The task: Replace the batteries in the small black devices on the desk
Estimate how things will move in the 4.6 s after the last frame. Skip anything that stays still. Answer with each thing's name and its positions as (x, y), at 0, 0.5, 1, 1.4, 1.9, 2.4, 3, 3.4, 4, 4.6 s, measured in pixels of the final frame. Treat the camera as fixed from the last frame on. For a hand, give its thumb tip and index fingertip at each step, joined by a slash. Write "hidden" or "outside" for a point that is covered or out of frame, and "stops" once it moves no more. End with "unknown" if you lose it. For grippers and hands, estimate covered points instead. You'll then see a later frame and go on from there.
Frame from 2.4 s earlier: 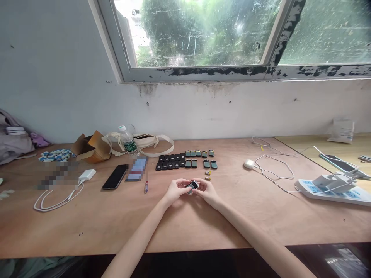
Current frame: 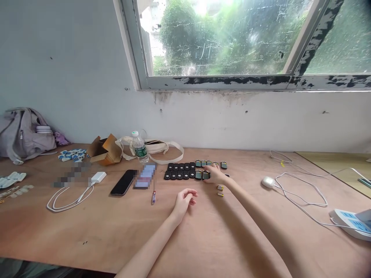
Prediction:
small black device with green face: (206, 175) (201, 196) (202, 199) (203, 197) (201, 198) (200, 197) (198, 197) (199, 197) (201, 197) (198, 194)
small yellow and silver battery: hidden hidden hidden hidden hidden hidden hidden (205, 194) (210, 202) hidden
left hand: (193, 194)/(196, 193) (191, 191)/(194, 190) (204, 205)/(202, 190) (204, 199)/(204, 190) (201, 201)/(202, 191) (202, 199)/(202, 196) (201, 199)/(203, 196) (202, 199)/(203, 196) (203, 199)/(201, 197) (199, 195)/(198, 193)
right hand: (206, 180)/(202, 169) (198, 198)/(200, 188) (220, 193)/(219, 194) (221, 189)/(220, 190) (220, 190)/(218, 189) (206, 192)/(203, 196) (205, 193)/(203, 195) (207, 190)/(206, 194) (210, 198)/(210, 199) (216, 207)/(208, 207)

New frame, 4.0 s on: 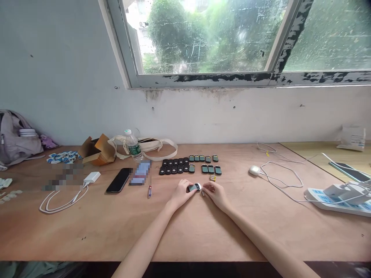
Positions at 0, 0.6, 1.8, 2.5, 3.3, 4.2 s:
small black device with green face: (194, 187) (192, 185) (196, 187) (198, 168) stops
small black device with green face: (192, 168) (192, 168) (192, 168) (192, 168) (193, 185) (194, 187)
small yellow and silver battery: (203, 191) hidden (213, 181) stops
left hand: (197, 189)/(195, 187) (193, 186)/(192, 184) (189, 179)/(193, 180) (187, 179)/(191, 180) (185, 180)/(188, 178) (196, 190)/(195, 189)
right hand: (203, 187)/(203, 188) (208, 194)/(201, 196) (195, 194)/(195, 182) (200, 173)/(195, 163) (191, 189)/(194, 181) (200, 181)/(198, 185)

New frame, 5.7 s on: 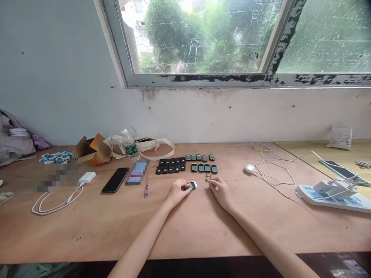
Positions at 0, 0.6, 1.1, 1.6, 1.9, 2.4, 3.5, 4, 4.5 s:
small black device with green face: (191, 185) (191, 185) (192, 188) (195, 189) (194, 186) (189, 167) stops
small black device with green face: (212, 158) (212, 158) (212, 158) (212, 158) (212, 158) (212, 158) (196, 179) (191, 189) (191, 189)
left hand: (191, 188)/(191, 188) (192, 189)/(192, 188) (188, 184)/(191, 180) (183, 187)/(190, 183) (180, 184)/(186, 180) (179, 185)/(186, 180) (181, 184)/(187, 181) (195, 193)/(192, 179) (193, 192)/(194, 189)
right hand: (211, 183)/(206, 183) (208, 182)/(204, 184) (203, 186)/(201, 180) (193, 195)/(192, 180) (193, 191)/(192, 177) (190, 172)/(186, 162) (194, 181)/(195, 171) (199, 185)/(194, 185) (199, 187)/(196, 188)

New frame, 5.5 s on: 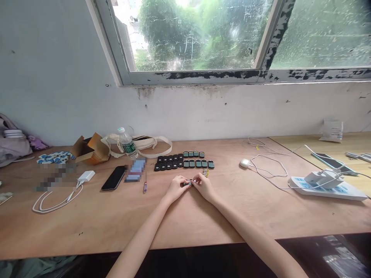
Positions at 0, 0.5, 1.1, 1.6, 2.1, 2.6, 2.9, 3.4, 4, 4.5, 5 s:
small black device with green face: (187, 183) (186, 181) (189, 185) (210, 153) stops
small black device with green face: (202, 154) (202, 154) (202, 154) (202, 154) (202, 154) (198, 156) (190, 183) (189, 184) (189, 183) (188, 183) (186, 181)
small yellow and silver battery: (192, 182) (201, 178) stops
left hand: (191, 185)/(191, 185) (188, 183)/(187, 183) (184, 176)/(186, 174) (180, 178)/(184, 175) (180, 178)/(185, 176) (180, 177)/(184, 176) (181, 177)/(185, 174) (191, 187)/(191, 183) (191, 186)/(192, 186) (191, 185)/(192, 185) (187, 182)/(187, 182)
right hand: (192, 180)/(194, 181) (201, 177)/(197, 177) (185, 193)/(186, 175) (206, 156)/(210, 148) (203, 155)/(205, 147) (194, 161)/(197, 151) (188, 186)/(189, 179) (196, 179)/(193, 183) (196, 179)/(193, 182) (193, 181)/(193, 183) (199, 182)/(196, 185)

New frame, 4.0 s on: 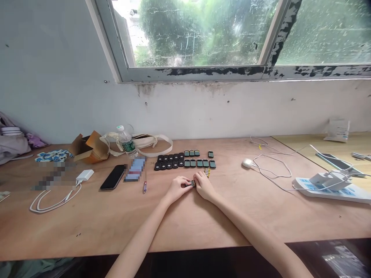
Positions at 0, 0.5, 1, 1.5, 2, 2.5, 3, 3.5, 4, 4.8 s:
small black device with green face: (190, 184) (189, 184) (187, 181) (191, 183) (203, 156) stops
small black device with green face: (197, 153) (197, 153) (197, 153) (197, 153) (197, 153) (197, 153) (199, 149) (188, 186) (187, 185) (187, 183)
small yellow and silver battery: hidden (197, 182) (203, 181) stops
left hand: (192, 186)/(193, 186) (192, 186)/(193, 186) (188, 182)/(188, 182) (188, 179)/(189, 177) (182, 177)/(185, 174) (181, 178)/(185, 174) (181, 179)/(185, 175) (184, 178)/(185, 175) (190, 188)/(191, 185) (190, 186)/(191, 186)
right hand: (197, 179)/(194, 182) (194, 181)/(194, 184) (200, 183)/(197, 185) (192, 190)/(193, 175) (200, 161)/(204, 148) unknown

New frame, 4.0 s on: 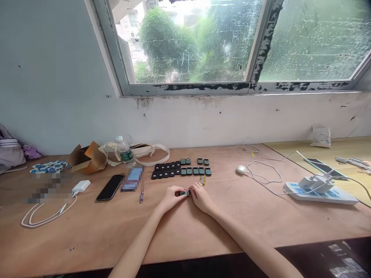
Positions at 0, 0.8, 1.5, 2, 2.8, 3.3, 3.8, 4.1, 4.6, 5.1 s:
small black device with green face: (183, 193) (183, 190) (184, 193) (193, 169) (194, 164) stops
small black device with green face: (188, 161) (188, 161) (188, 161) (188, 161) (188, 161) (185, 188) (185, 194) stops
small yellow and silver battery: hidden (191, 191) (199, 188) (199, 188) (199, 188) hidden hidden hidden hidden hidden
left hand: (186, 195)/(187, 193) (186, 193)/(188, 193) (184, 188)/(184, 180) (173, 184)/(177, 179) (173, 184)/(177, 179) (175, 184)/(179, 180) (188, 199)/(187, 191) (187, 198)/(186, 198) stops
right hand: (192, 189)/(189, 193) (189, 189)/(188, 190) (194, 192)/(194, 186) (189, 174)/(192, 163) (189, 165)/(187, 157) (185, 190)/(183, 181) (192, 191)/(190, 195) (192, 190)/(189, 194) (193, 190)/(189, 192) (189, 191)/(189, 194)

